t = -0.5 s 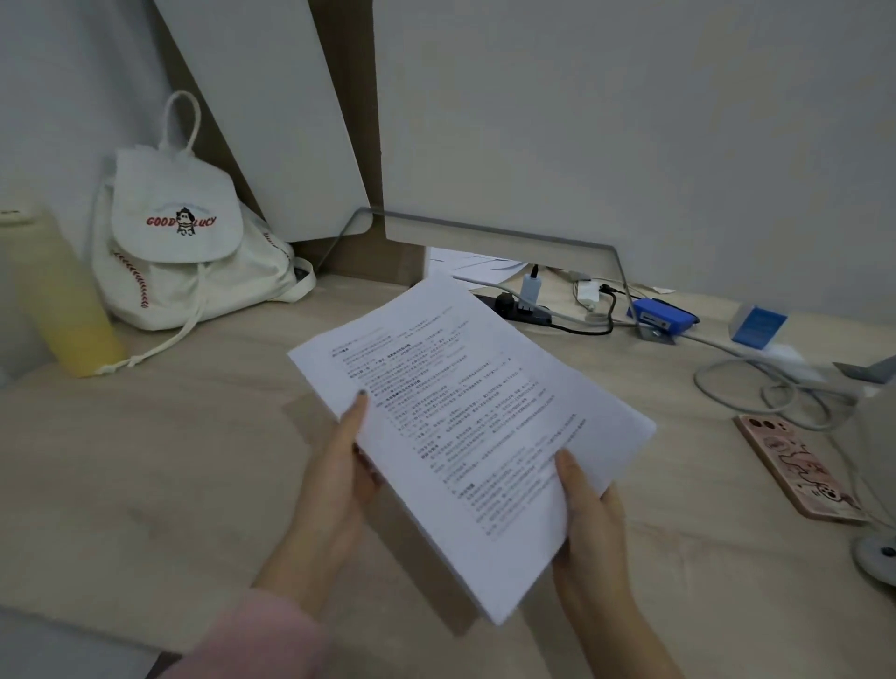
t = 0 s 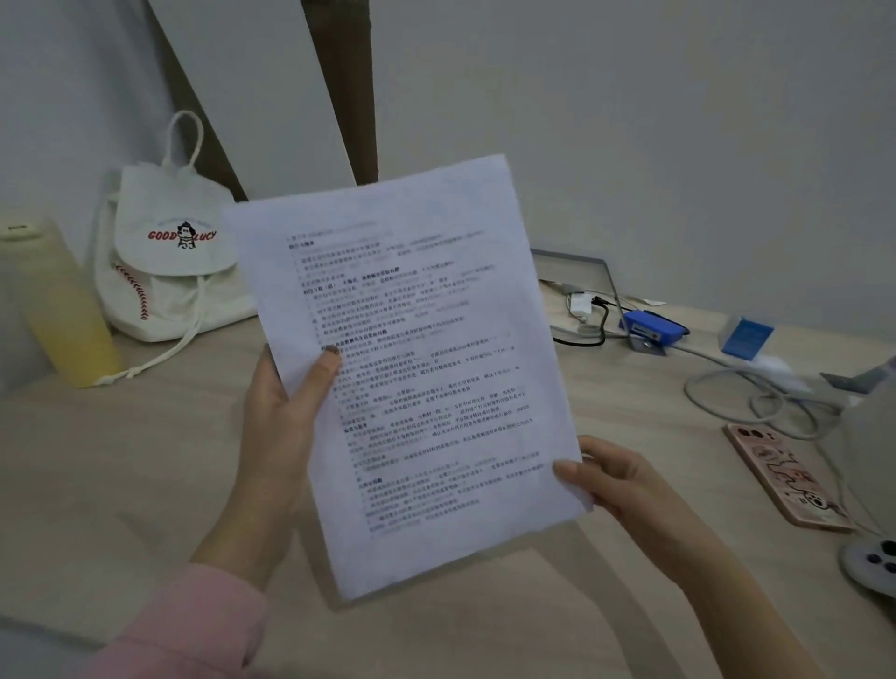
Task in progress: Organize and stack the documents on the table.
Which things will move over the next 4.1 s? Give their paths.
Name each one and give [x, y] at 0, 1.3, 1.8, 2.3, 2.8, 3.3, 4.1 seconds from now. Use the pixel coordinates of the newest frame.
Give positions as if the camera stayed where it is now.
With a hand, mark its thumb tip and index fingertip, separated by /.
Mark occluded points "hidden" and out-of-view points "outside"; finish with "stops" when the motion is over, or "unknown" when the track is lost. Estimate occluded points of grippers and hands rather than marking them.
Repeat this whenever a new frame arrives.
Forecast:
stack of printed documents: [413, 371] [448, 396] [480, 466] [446, 497] [428, 514] [429, 443] [413, 478]
left hand: [340, 352]/[327, 316] [354, 394]/[357, 373] [389, 378]/[399, 355] [343, 472]/[353, 472] [339, 484]/[350, 475] [313, 437]/[317, 409] [271, 457]/[299, 456]
right hand: [557, 462]/[534, 444] [535, 416]/[531, 381] [537, 388]/[514, 370] [567, 501]/[530, 495] [514, 501]/[505, 495] [546, 457]/[526, 432] [521, 455]/[502, 444]

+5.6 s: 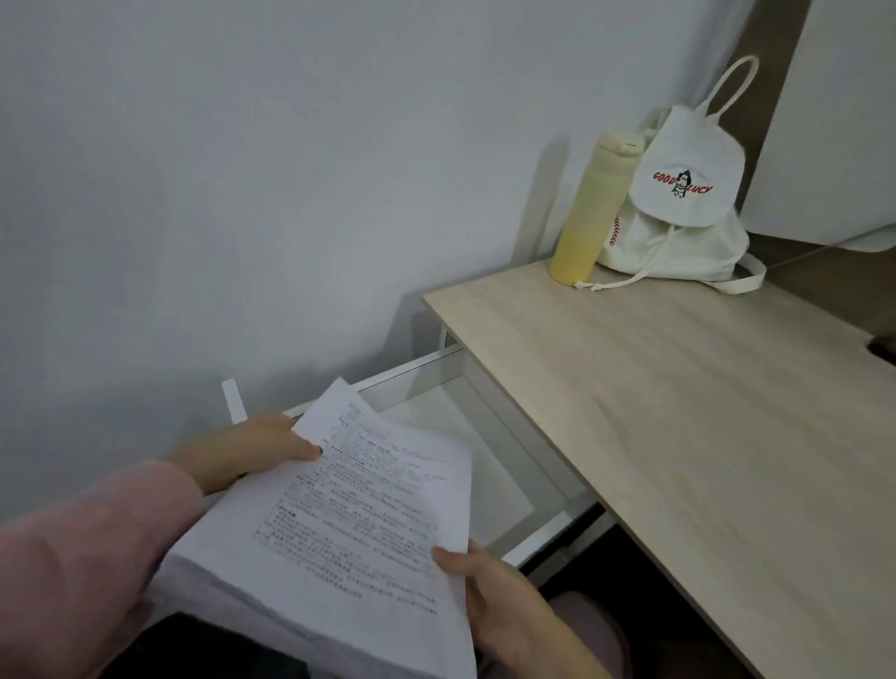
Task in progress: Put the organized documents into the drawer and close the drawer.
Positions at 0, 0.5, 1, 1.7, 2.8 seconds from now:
stack of printed documents: [357, 529] [396, 487] [417, 481] [414, 480] [460, 446]
left hand: [323, 455]/[327, 448] [331, 422]/[322, 419] [333, 423]/[332, 413] [305, 400]/[315, 408] [379, 430]/[372, 421]
right hand: [417, 562]/[400, 529] [420, 528]/[429, 514] [423, 523]/[436, 521] [431, 511]/[430, 512] [577, 401]/[580, 367]

